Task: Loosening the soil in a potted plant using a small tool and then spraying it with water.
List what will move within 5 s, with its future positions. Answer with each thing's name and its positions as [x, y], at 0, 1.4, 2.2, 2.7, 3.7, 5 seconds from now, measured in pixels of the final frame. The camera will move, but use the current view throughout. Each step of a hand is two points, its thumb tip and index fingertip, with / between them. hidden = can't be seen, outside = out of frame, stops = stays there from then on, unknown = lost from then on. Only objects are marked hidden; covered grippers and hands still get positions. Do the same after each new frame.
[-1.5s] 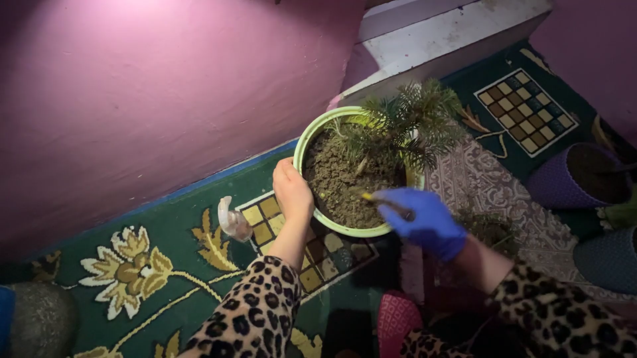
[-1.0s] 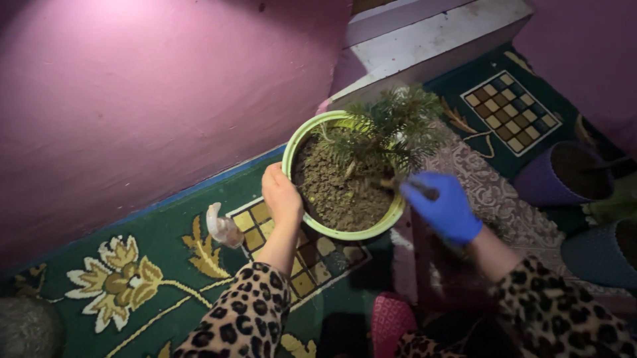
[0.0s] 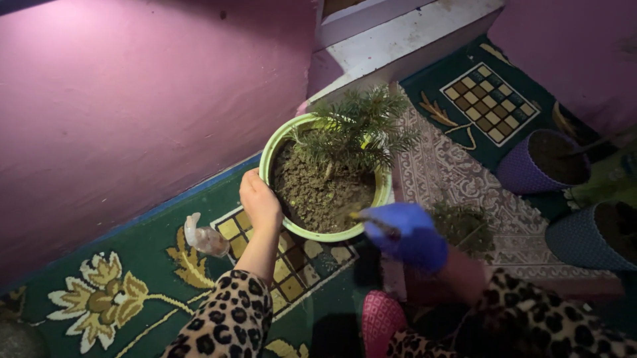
light green pot with small conifer: [325, 177] [325, 180] [327, 182] [325, 184] [309, 191] [307, 197]
small knife with yellow blade and dark handle: [370, 221] [358, 202] [359, 206] [360, 203] [272, 165] [273, 134]
left hand: [249, 175]/[264, 175] [282, 139]/[287, 135] [264, 157]/[264, 158] [260, 171]/[265, 177] [288, 236]/[246, 177] [290, 237]/[248, 171]
right hand: [362, 230]/[362, 218] [341, 191]/[349, 191] [340, 198]/[345, 191] [347, 190]/[352, 188] [239, 168]/[253, 176] [248, 137]/[273, 118]

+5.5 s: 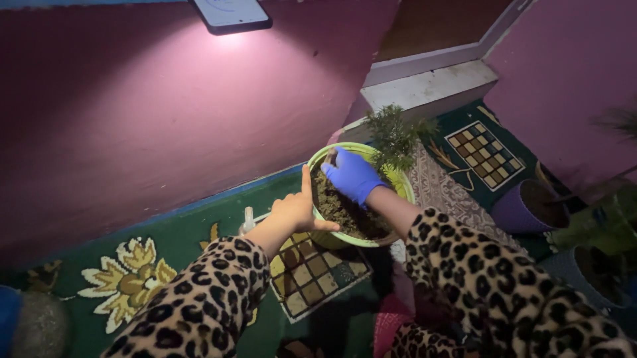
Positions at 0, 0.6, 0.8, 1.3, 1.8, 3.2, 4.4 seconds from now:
small knife with yellow blade and dark handle: [330, 162] [332, 172] [339, 170] [337, 192] [349, 221] [370, 209] [381, 193]
left hand: [344, 229]/[304, 169] [342, 233]/[305, 167] [342, 232]/[306, 166] [330, 234]/[303, 170] stops
right hand: [320, 164]/[331, 161] [324, 172]/[327, 169] [327, 174]/[332, 171] [328, 198]/[328, 190] [349, 232]/[345, 212] [374, 202]/[382, 215] [381, 186]/[383, 190]

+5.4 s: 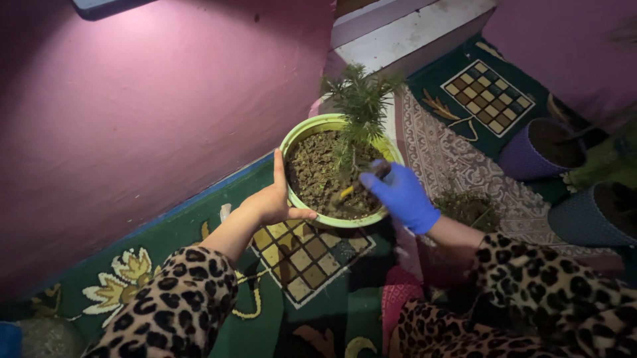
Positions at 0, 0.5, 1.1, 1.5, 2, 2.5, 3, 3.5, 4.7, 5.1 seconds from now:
small knife with yellow blade and dark handle: [359, 183] [353, 192] [370, 171] [359, 175] [363, 177] [370, 163] [351, 179] [376, 166] [390, 153] [375, 163]
right hand: [358, 180]/[364, 176] [347, 190]/[354, 183] [365, 166]/[367, 169] [360, 171]/[367, 170] [363, 170]/[370, 185] [380, 156]/[377, 161] [346, 176]/[347, 177] [375, 154]/[373, 163] [387, 141]/[384, 152] [369, 151]/[370, 159]

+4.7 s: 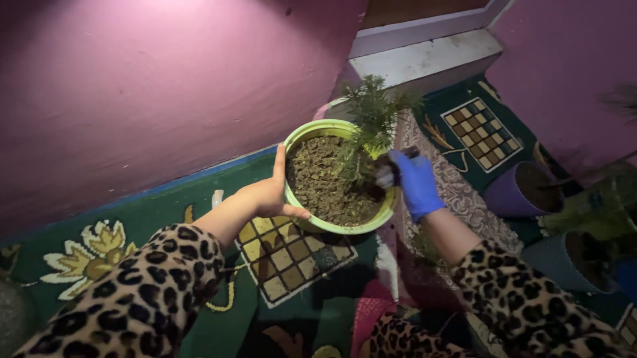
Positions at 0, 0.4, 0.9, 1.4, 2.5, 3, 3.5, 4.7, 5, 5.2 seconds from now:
small knife with yellow blade and dark handle: [389, 163] [372, 171] [361, 185] [391, 159] [390, 165] [361, 196] [364, 194] [401, 168] [390, 177] [375, 191]
right hand: [388, 151]/[383, 161] [369, 159]/[368, 167] [357, 182]/[358, 188] [395, 149]/[393, 159] [391, 157]/[391, 162] [358, 188]/[357, 193] [364, 197]/[361, 184] [405, 150]/[402, 167] [390, 158]/[390, 177] [366, 176]/[370, 192]

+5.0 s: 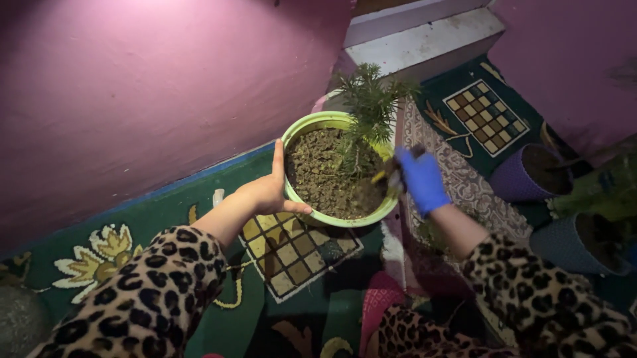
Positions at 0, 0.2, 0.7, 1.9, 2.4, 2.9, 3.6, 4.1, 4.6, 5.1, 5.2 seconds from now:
small knife with yellow blade and dark handle: [392, 169] [377, 184] [390, 168] [406, 157] [390, 179] [395, 171] [344, 177] [317, 180] [316, 169] [307, 142] [302, 141]
right hand: [392, 150]/[392, 168] [368, 169]/[373, 184] [386, 147]/[386, 168] [408, 139]/[408, 158] [392, 165]/[391, 183] [394, 162]/[392, 167] [338, 179]/[345, 166] [305, 184]/[313, 178] [311, 159]/[318, 165] [297, 130]/[308, 126] [289, 136]/[303, 136]

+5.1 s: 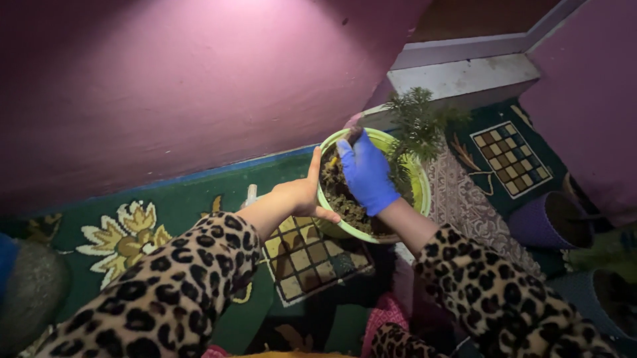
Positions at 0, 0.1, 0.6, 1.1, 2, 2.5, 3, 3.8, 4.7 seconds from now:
small knife with yellow blade and dark handle: [342, 151] [337, 149] [337, 156] [354, 193] [362, 216] [359, 215] [362, 222] [394, 223] [403, 242]
left hand: [340, 225]/[316, 150] [341, 226]/[316, 149] [342, 228]/[317, 149] [317, 212]/[306, 150] [250, 216]/[242, 171] [366, 229]/[351, 256] [360, 236]/[349, 255] [385, 251]/[375, 263] [412, 253]/[403, 248]
right hand: [337, 137]/[345, 136] [326, 143]/[338, 145] [329, 148]/[338, 147] [353, 199]/[354, 184] [355, 232]/[354, 215] [351, 229]/[349, 211] [378, 214]/[364, 202] [411, 209]/[409, 227] [447, 229]/[446, 233]

